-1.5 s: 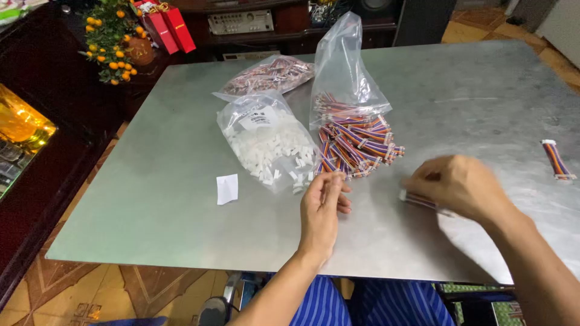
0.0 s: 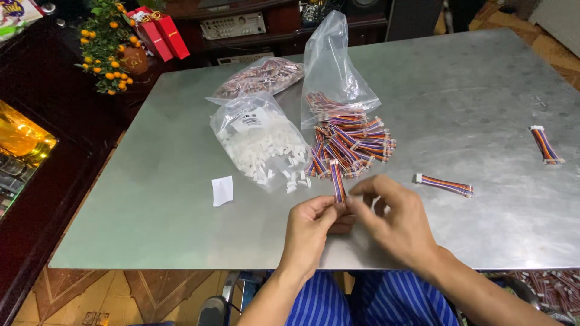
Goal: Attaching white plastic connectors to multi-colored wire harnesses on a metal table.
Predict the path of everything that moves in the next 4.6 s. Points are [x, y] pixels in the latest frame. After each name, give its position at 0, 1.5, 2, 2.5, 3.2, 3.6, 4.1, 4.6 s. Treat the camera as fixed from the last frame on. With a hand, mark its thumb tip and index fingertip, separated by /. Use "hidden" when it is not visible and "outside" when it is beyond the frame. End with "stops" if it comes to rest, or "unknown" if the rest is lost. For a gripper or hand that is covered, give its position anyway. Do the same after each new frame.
multi-colored wire harness: [338, 184] [340, 204] [362, 195] [359, 196] [356, 201] [357, 201] [354, 205] [356, 207]
white plastic connector: hidden hidden [289, 188] [316, 192] [332, 192] [335, 195] [339, 201] [341, 203]
left hand: [345, 204]/[352, 205] [336, 199]/[332, 204] [294, 198]/[281, 191] [318, 196]/[318, 191] [329, 191]/[335, 184] [332, 193]/[337, 186] [335, 195]/[341, 191] [337, 207]/[341, 192]
right hand: [354, 202]/[352, 198] [336, 209]/[336, 213] [350, 190]/[350, 197] [348, 196]/[348, 200] [343, 201]/[343, 207] [346, 202]/[348, 209] [349, 204]/[349, 214] [350, 211]/[351, 219]

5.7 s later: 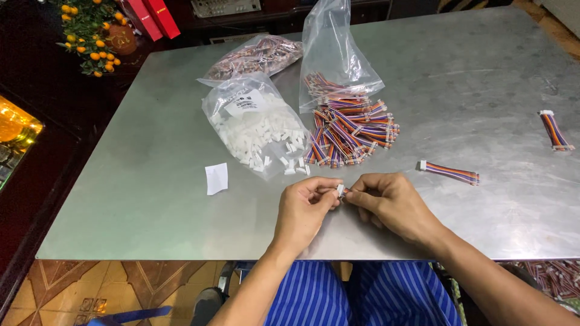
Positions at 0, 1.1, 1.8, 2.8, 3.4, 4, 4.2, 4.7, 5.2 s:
multi-colored wire harness: [357, 195] [352, 193] [356, 193] [353, 173] [354, 173] [352, 172] [354, 173] [425, 163] [509, 152]
white plastic connector: [341, 190] [338, 188] [341, 188] [342, 167] [343, 165] [342, 165] [344, 166] [408, 155] [480, 142]
left hand: [336, 194]/[341, 183] [339, 191]/[341, 180] [340, 189]/[343, 179] [342, 162]/[343, 174] [340, 159]/[342, 175] [339, 158]/[341, 174] [338, 160]/[341, 174] [320, 152]/[324, 164] [327, 166]/[331, 168]
right hand: [347, 196]/[349, 207] [346, 193]/[350, 201] [347, 191]/[349, 199] [347, 168]/[346, 175] [349, 175]/[351, 181] [349, 175]/[348, 176] [349, 175]/[347, 183] [423, 138]/[429, 134] [388, 115]/[391, 104]

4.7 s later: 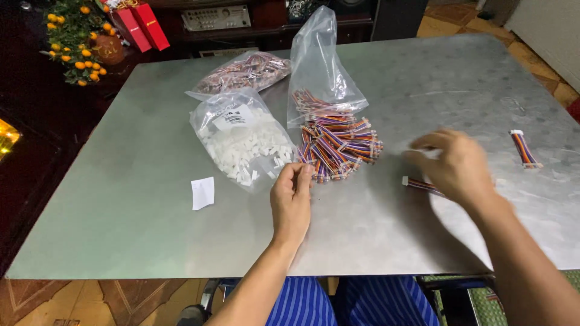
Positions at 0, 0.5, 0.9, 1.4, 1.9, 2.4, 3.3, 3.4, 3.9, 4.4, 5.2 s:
multi-colored wire harness: [407, 179] [482, 170] stops
multi-colored wire harness: hidden [360, 126] [358, 158] [335, 193] [346, 187] [349, 204] [338, 198] [339, 199] [354, 190] [350, 191] [352, 199]
white plastic connector: [391, 171] [456, 160] stops
white plastic connector: hidden hidden hidden hidden hidden hidden hidden hidden [290, 182] [328, 185] [335, 194]
left hand: [307, 167]/[311, 178] [314, 180]/[318, 183] [335, 186]/[339, 184] [335, 196]/[341, 195] [343, 210]/[345, 205] [343, 197]/[345, 193] [331, 193]/[330, 194] [335, 193]/[333, 193] [290, 189]/[287, 185] [325, 186]/[327, 177] [331, 192]/[334, 184]
right hand: [405, 154]/[411, 150] [373, 131]/[375, 122] [371, 161]/[373, 153] [335, 190]/[336, 182] [339, 199]/[342, 201] [343, 196]/[352, 207] [337, 202]/[335, 208] [339, 198]/[337, 207] [345, 186]/[347, 192] [343, 192]/[342, 196] [347, 195]/[347, 204]

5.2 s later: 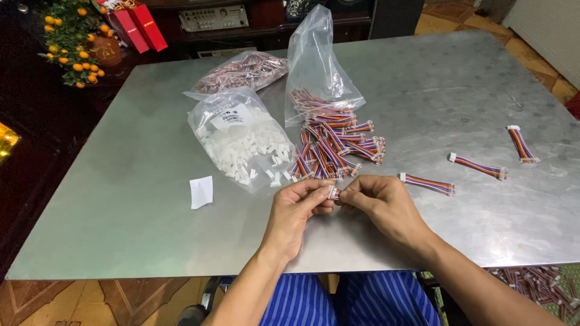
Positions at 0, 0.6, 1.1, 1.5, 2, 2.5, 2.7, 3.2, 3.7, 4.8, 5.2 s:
left hand: [328, 190]/[332, 182] [330, 201]/[334, 188] [329, 197]/[332, 185] [331, 198]/[334, 185] [329, 197]/[332, 186] [322, 185]/[329, 180] [325, 186]/[330, 191] [330, 184]/[335, 197] [325, 184]/[326, 202] stops
right hand: [344, 194]/[344, 203] [346, 198]/[345, 204] [341, 206]/[346, 209] [341, 200]/[344, 205] [338, 198]/[340, 205] [337, 193]/[338, 199] [335, 197]/[334, 200] [334, 192]/[333, 200] [329, 200]/[333, 208] [329, 203]/[331, 208] [329, 199]/[327, 207]

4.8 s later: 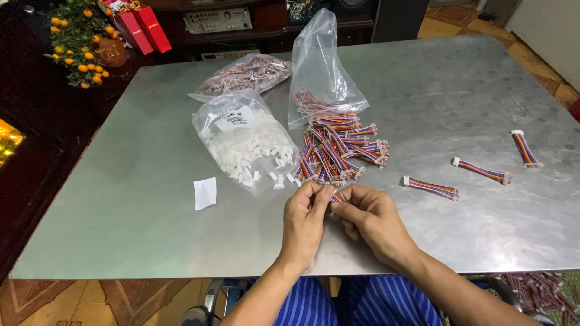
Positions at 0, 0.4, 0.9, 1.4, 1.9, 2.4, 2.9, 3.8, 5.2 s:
multi-colored wire harness: [342, 201] [342, 200] [404, 186] [468, 172] stops
multi-colored wire harness: hidden hidden hidden [367, 134] [360, 187] [348, 183] [358, 197] [351, 193] [355, 191]
white plastic connector: [332, 193] [333, 192] [388, 176] [444, 160] stops
left hand: [328, 186]/[329, 205] [328, 184]/[328, 202] [326, 181]/[328, 183] [333, 185]/[340, 186] [346, 204]/[345, 201] [344, 200]/[346, 203] [356, 215]/[354, 221] [338, 196]/[330, 186] [330, 187]/[334, 179]
right hand: [332, 206]/[334, 211] [332, 201]/[330, 210] [404, 159]/[410, 151] [377, 152]/[377, 155] [351, 183]/[370, 194] [343, 197]/[342, 203] [352, 184]/[363, 198] [346, 195]/[345, 202] [346, 192]/[347, 198]

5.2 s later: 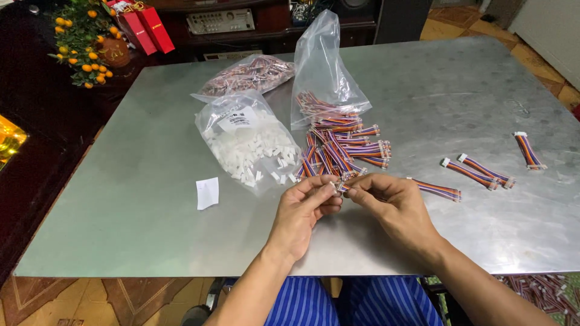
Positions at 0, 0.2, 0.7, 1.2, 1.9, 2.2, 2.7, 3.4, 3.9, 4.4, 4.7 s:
multi-colored wire harness: [357, 192] [356, 193] [355, 194] [356, 200] [350, 203] [353, 202] [352, 201] [346, 207] [344, 199] [341, 198] [384, 173]
white plastic connector: [333, 186] [333, 186] [336, 190] [340, 195] [336, 197] [339, 199] [338, 197] [337, 194] [335, 193] [333, 192] [363, 166]
left hand: [332, 188]/[335, 179] [329, 185]/[334, 178] [331, 187]/[337, 179] [337, 196]/[341, 184] [333, 202]/[338, 190] [338, 202]/[342, 190] [338, 201]/[341, 189] [338, 191]/[339, 201] [332, 186]/[334, 203] [330, 187]/[329, 204] [329, 182]/[338, 181]
right hand: [347, 193]/[348, 199] [345, 193]/[346, 200] [346, 194]/[347, 203] [348, 200]/[349, 209] [345, 201]/[343, 207] [342, 200]/[342, 208] [342, 206]/[346, 210] [340, 197]/[339, 203] [337, 201]/[339, 207] [337, 200]/[351, 214] [374, 172]/[368, 174]

